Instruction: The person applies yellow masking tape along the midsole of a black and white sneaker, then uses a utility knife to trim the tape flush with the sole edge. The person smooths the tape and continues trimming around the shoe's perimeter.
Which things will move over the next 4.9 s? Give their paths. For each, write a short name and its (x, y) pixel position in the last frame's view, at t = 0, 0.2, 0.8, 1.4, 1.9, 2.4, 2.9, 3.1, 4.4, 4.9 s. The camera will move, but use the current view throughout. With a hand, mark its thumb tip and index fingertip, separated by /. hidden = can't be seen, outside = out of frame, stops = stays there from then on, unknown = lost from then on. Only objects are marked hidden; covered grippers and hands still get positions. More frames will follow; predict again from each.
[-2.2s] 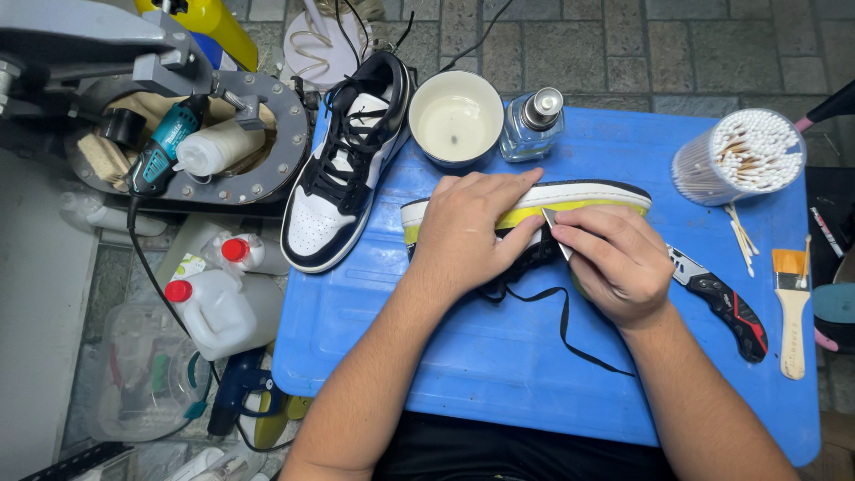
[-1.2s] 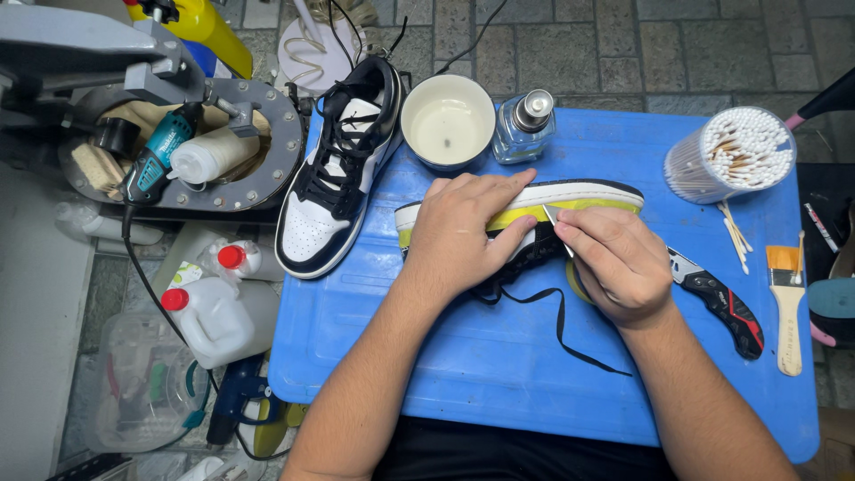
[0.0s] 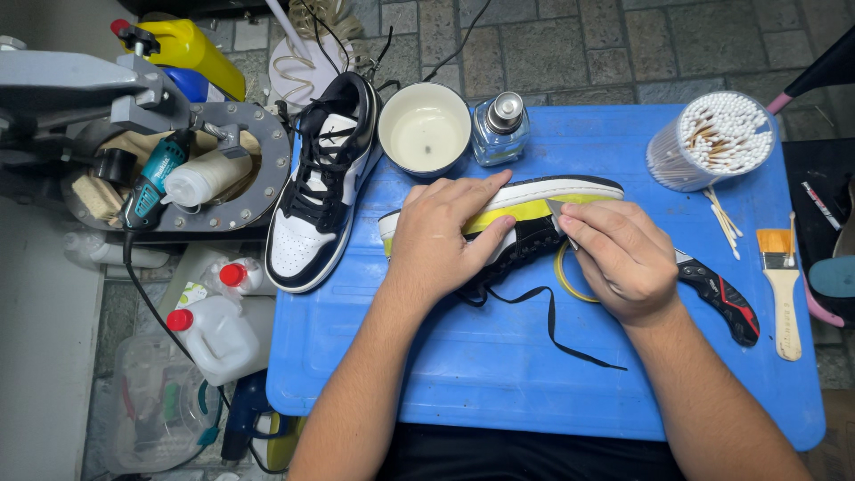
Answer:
small metal utility blade: (557, 212) (562, 212) (573, 208) (589, 205) (571, 205) (574, 205) (572, 204) (576, 204) (601, 203) (608, 204)
right hand: (567, 227)/(565, 214) (572, 227)/(569, 214) (583, 227)/(581, 214) (594, 219)/(599, 214) (579, 219)/(581, 212) (582, 216)/(583, 209) (579, 219)/(582, 212) (582, 219)/(585, 212) (604, 216)/(614, 215) (611, 216)/(626, 220)

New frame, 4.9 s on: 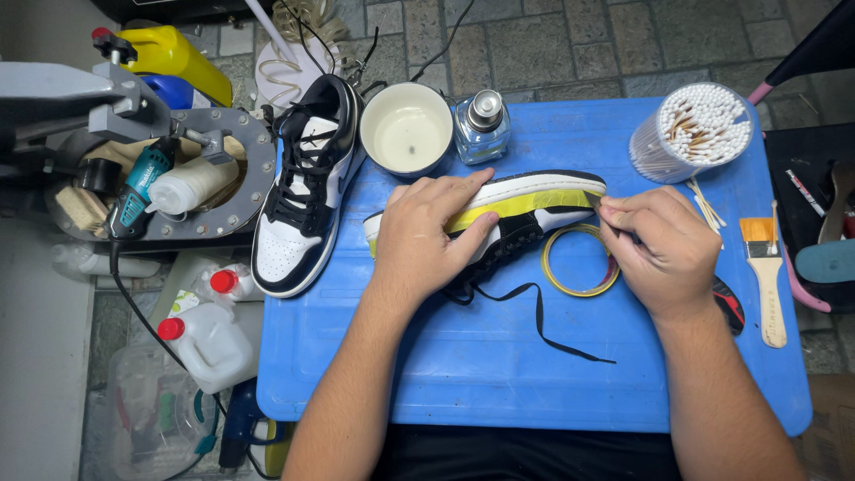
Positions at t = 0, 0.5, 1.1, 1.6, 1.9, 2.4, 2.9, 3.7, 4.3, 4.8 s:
small metal utility blade: (593, 202) (588, 206) (585, 200) (595, 213) (559, 212) (560, 207) (554, 203) (559, 201) (565, 201) (567, 199)
right hand: (596, 213)/(611, 218) (592, 207)/(607, 218) (586, 206)/(600, 213) (595, 216)/(611, 217) (581, 219)/(577, 206) (573, 211)/(576, 198) (572, 224)/(560, 205) (569, 217)/(564, 204) (576, 218)/(570, 203) (582, 219)/(573, 203)

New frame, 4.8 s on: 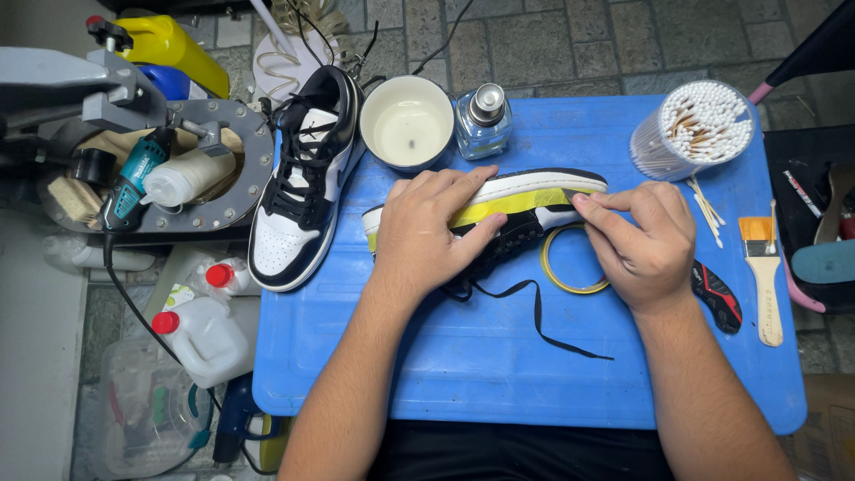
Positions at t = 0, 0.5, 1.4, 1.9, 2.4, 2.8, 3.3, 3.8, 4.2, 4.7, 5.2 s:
black and white sneaker with yellow tape: (486, 222) (486, 222) (486, 221) (488, 222) (486, 222) (486, 223) (484, 227) (460, 261) (460, 275) (463, 265) (463, 263)
small metal utility blade: (570, 195) (581, 196) (591, 197) (576, 200) (562, 196) (560, 197) (577, 194) (574, 218) (563, 214) (558, 210) (561, 207)
left hand: (502, 222)/(492, 171) (502, 221)/(492, 170) (502, 220)/(491, 170) (502, 221)/(491, 169) (502, 221)/(490, 170) (502, 222)/(490, 171) (513, 242)/(490, 172) (486, 263)/(459, 214) (537, 264)/(513, 189) (540, 263)/(519, 181) (540, 261)/(520, 179)
right hand: (585, 215)/(577, 198) (590, 212)/(588, 201) (595, 205)/(605, 210) (591, 212)/(590, 205) (570, 213)/(568, 201) (567, 212)/(566, 201) (581, 203)/(586, 199) (587, 217)/(587, 209) (571, 218)/(578, 209) stops

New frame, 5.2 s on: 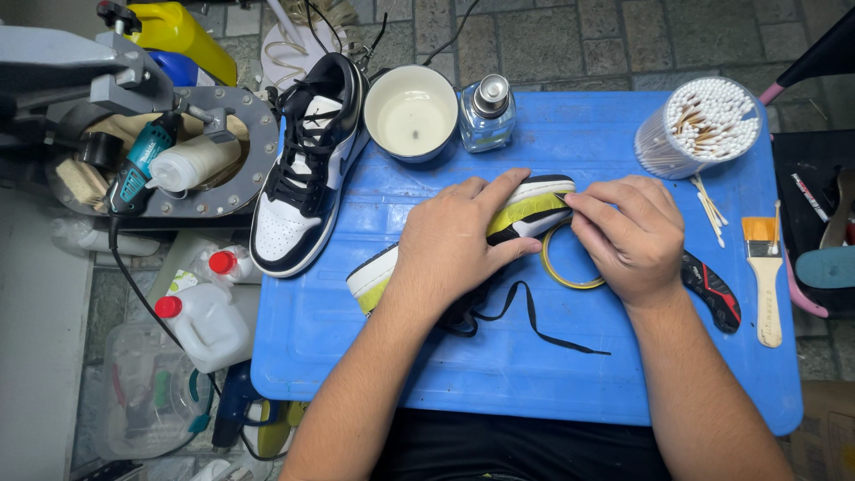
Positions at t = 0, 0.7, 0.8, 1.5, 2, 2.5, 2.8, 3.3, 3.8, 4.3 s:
black and white sneaker with yellow tape: (462, 251) (462, 251) (462, 251) (463, 251) (463, 251) (462, 248) (463, 273) (457, 273) stops
small metal utility blade: (562, 198) (568, 197) (570, 197) (578, 196) (581, 197) (591, 204) (543, 223) (538, 238) (539, 235) (547, 231)
left hand: (539, 251)/(521, 169) (538, 252)/(522, 168) (538, 252)/(522, 168) (539, 252)/(523, 167) (538, 250)/(521, 167) (538, 249)/(520, 166) (535, 282)/(538, 201) (531, 286)/(536, 203) stops
right hand: (575, 212)/(574, 198) (576, 210)/(580, 200) (577, 210)/(582, 200) (586, 207)/(590, 201) (590, 207)/(593, 201) (592, 206)/(600, 197) (553, 226)/(559, 221) (538, 244)/(547, 234) (542, 236)/(550, 234) (553, 229)/(555, 221)

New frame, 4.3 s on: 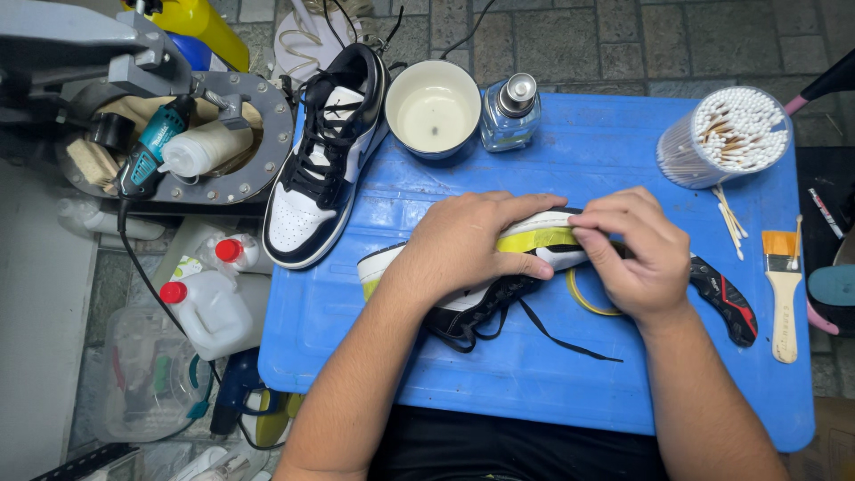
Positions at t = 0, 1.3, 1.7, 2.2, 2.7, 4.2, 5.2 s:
black and white sneaker with yellow tape: (477, 265) (482, 266) (483, 266) (483, 266) (485, 269) (486, 265) (496, 266)
small metal utility blade: (572, 227) (571, 238) (570, 239) (571, 241) (572, 252) (570, 247) (580, 246)
left hand: (553, 284)/(565, 199) (539, 298)/(577, 219) (542, 298)/(577, 220) (543, 299)/(576, 220) (549, 299)/(584, 219) (557, 280)/(572, 205) (557, 248)/(559, 232)
right hand: (578, 226)/(581, 218) (581, 237)/(582, 227) (584, 237)/(579, 228) (584, 239)/(579, 230) (584, 252)/(594, 243) (567, 263)/(580, 254) (581, 248)/(598, 250)

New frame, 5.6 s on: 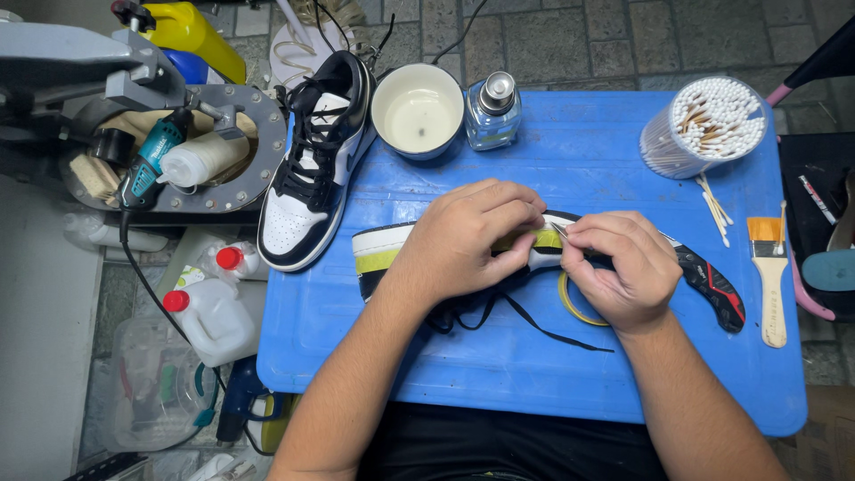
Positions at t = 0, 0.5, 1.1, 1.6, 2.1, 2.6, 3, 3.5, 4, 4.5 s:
small metal utility blade: (560, 231) (589, 228) (549, 239) (554, 244) (562, 238) (586, 223) (621, 197) (653, 173) (628, 222) (622, 218)
left hand: (531, 241)/(531, 227) (544, 235)/(541, 226) (531, 195)/(529, 188) (527, 194)/(527, 186) (528, 200)/(530, 195) (530, 222)/(531, 208) (557, 231)/(563, 215) (584, 198)/(586, 191) (579, 154)/(560, 149) (517, 243)/(494, 203)
right hand: (566, 231)/(578, 235) (589, 226)/(606, 225) (549, 242)/(563, 243) (541, 243)/(565, 255) (552, 232)/(575, 251) (583, 221)/(608, 233) (623, 202)/(648, 205) (660, 184)/(677, 167) (648, 219)/(636, 209) (628, 215)/(621, 210)

